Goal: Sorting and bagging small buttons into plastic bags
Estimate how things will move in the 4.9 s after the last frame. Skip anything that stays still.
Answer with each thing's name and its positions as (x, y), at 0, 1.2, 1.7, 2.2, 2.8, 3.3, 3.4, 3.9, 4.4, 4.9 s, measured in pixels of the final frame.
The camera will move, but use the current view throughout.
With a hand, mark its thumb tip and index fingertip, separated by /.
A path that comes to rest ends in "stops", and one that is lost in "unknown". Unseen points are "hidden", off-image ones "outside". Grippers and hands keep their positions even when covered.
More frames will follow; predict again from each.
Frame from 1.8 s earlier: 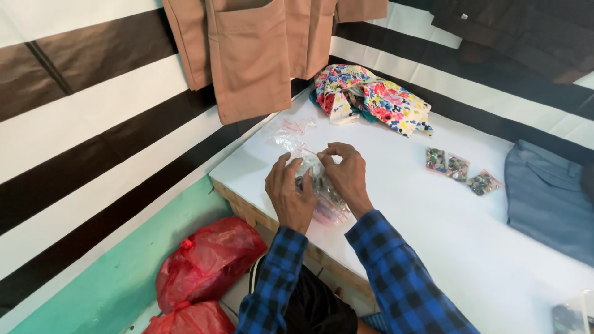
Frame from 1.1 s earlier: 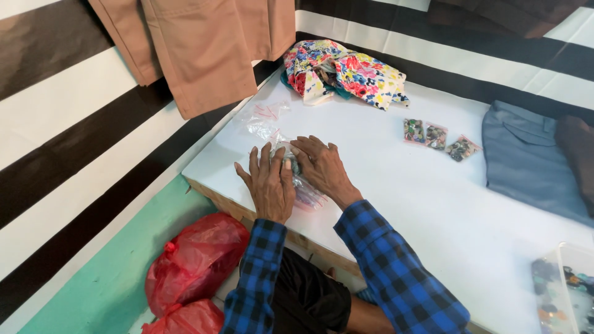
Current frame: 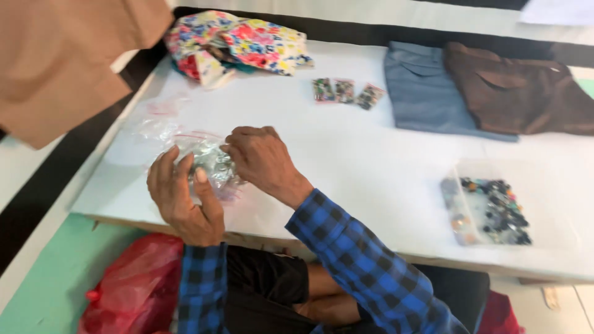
left hand: (203, 171)/(191, 155) (458, 206)/(464, 210) (461, 204)/(475, 197) (463, 194)/(494, 182) (463, 196)/(489, 185) (459, 198)/(487, 185) (459, 198)/(488, 185) (476, 204)/(490, 195) (474, 205)/(482, 201) (465, 211)/(476, 205)
right hand: (226, 149)/(225, 143) (510, 204)/(495, 197) (503, 209)/(491, 206) (498, 212)/(483, 204) (521, 189)/(512, 178) (489, 224)/(483, 224) (489, 221)/(482, 222) (501, 196)/(493, 201) (498, 213)/(495, 218) (496, 222)/(489, 220)

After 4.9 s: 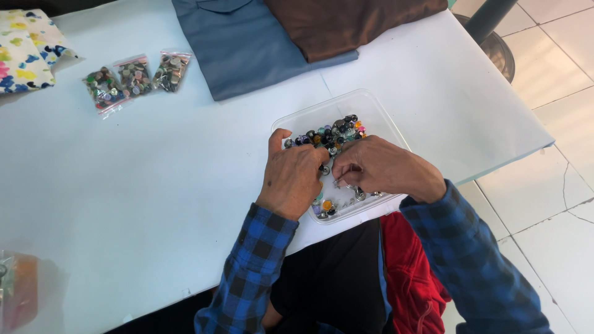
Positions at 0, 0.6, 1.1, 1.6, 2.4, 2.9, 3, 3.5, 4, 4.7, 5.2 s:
small black button: hidden hidden hidden (191, 176) (167, 215) (178, 212) (181, 212) stops
small black button: hidden hidden hidden (233, 175) (187, 209) stops
left hand: (315, 178)/(324, 165) (313, 171)/(312, 166) (299, 170)/(302, 166) (203, 180)/(189, 171) (170, 224)/(166, 211) (178, 218)/(176, 205) (182, 221)/(177, 206) (210, 212)/(202, 204) (294, 166)/(301, 157) (289, 164)/(307, 139) (295, 167)/(309, 142)
right hand: (341, 182)/(336, 181) (328, 177)/(321, 185) (321, 172)/(309, 176) (229, 190)/(218, 184) (180, 220)/(166, 205) (181, 217)/(163, 198) (182, 218)/(165, 199) (281, 206)/(271, 201) (311, 149)/(304, 149) (351, 148)/(341, 147) (339, 158)/(335, 162)

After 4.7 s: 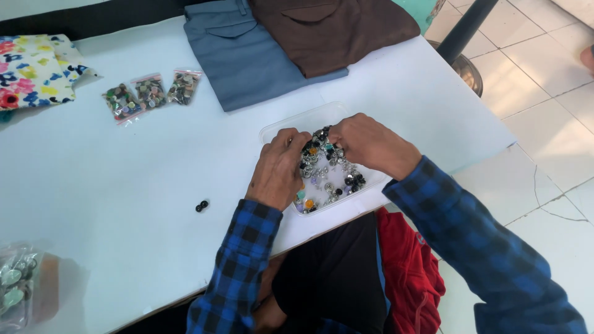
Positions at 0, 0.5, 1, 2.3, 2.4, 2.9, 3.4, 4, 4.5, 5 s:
small black button: hidden hidden hidden hidden hidden hidden (308, 155) (237, 193) (190, 219) (199, 214)
small black button: hidden hidden hidden hidden hidden hidden (318, 154) (257, 182) (210, 208) (210, 204)
left hand: (293, 162)/(308, 139) (297, 166)/(309, 143) (296, 170)/(308, 144) (306, 164)/(313, 147) (307, 163)/(313, 154) (303, 161)/(312, 150) (306, 159)/(310, 152) (236, 199)/(231, 195) (190, 222)/(185, 218) (197, 220)/(189, 211)
right hand: (346, 148)/(337, 148) (336, 156)/(332, 160) (320, 163)/(318, 166) (339, 149)/(335, 156) (341, 161)/(339, 166) (330, 157)/(324, 162) (324, 155)/(318, 155) (256, 185)/(245, 179) (209, 211)/(202, 209) (206, 215)/(201, 203)

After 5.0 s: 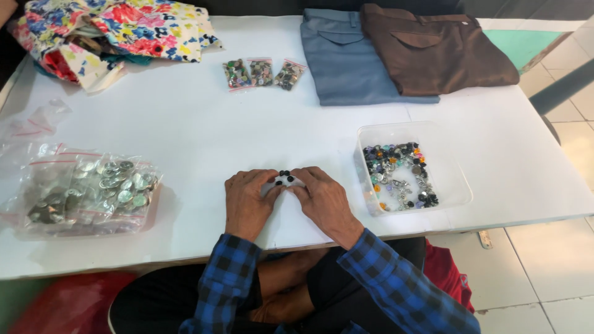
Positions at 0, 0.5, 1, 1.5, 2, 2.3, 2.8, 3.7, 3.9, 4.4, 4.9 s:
small black button: hidden hidden hidden hidden hidden (388, 148) (385, 144) (282, 184) (283, 183) stops
small black button: hidden hidden hidden hidden hidden hidden (390, 142) (293, 186) stops
left hand: (282, 187)/(277, 177) (351, 174)/(353, 165) (382, 153)/(388, 149) (387, 154)/(389, 151) (380, 153)/(388, 153) (383, 152)/(394, 146) (386, 149)/(390, 146) (279, 191)/(278, 186) (280, 190)/(278, 186) (288, 189)/(281, 179) (393, 166)/(394, 167)
right hand: (294, 184)/(292, 173) (393, 157)/(383, 156) (410, 162)/(404, 165) (408, 155)/(394, 146) (401, 162)/(392, 161) (411, 153)/(398, 151) (403, 147)/(394, 135) (296, 190)/(289, 179) (297, 189)/(291, 177) (304, 195)/(297, 187) (424, 162)/(418, 165)

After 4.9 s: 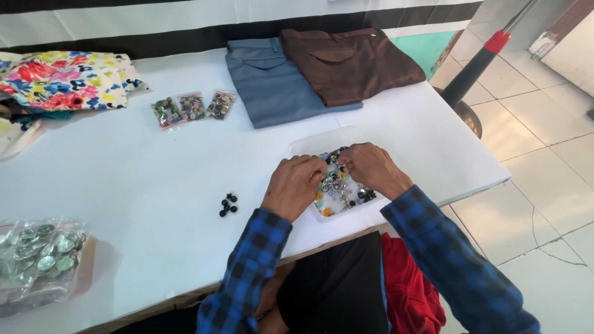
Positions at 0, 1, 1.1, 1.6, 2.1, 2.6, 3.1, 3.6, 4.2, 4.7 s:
small black button: hidden hidden hidden hidden (331, 153) (217, 215) (218, 213) (214, 212) hidden hidden
small black button: hidden hidden hidden hidden (342, 148) (250, 212) (240, 206) (239, 205) (236, 203) (234, 201)
left hand: (321, 174)/(322, 175) (330, 170)/(326, 170) (332, 171)/(326, 170) (334, 171)/(332, 167) (333, 159)/(335, 154) (224, 216)/(218, 212) (224, 217)/(219, 212) (223, 221)/(215, 208) (206, 231)/(191, 225) outside
right hand: (351, 164)/(348, 168) (352, 174)/(347, 175) (351, 174)/(349, 176) (345, 167)/(339, 170) (348, 150)/(338, 142) (247, 213)/(243, 210) (237, 210)/(233, 203) (233, 214)/(227, 201) (206, 223)/(203, 212) outside

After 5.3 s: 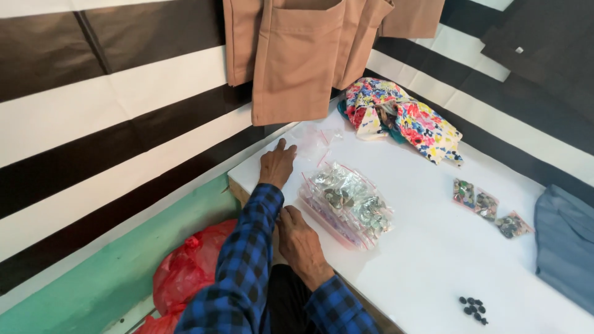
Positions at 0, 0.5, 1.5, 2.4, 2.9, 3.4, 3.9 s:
empty clear zip bag: (303, 144) (294, 146) (428, 283) (545, 312) (533, 315) (552, 323) (536, 333)
left hand: (290, 153)/(290, 154) (288, 153)/(285, 158) (413, 293)/(405, 273) outside/(570, 328) (535, 310)/(541, 317) outside/(580, 330) (540, 333)/outside
right hand: (279, 223)/(280, 214) (284, 220)/(284, 216) (461, 300)/(451, 297) outside outside outside outside

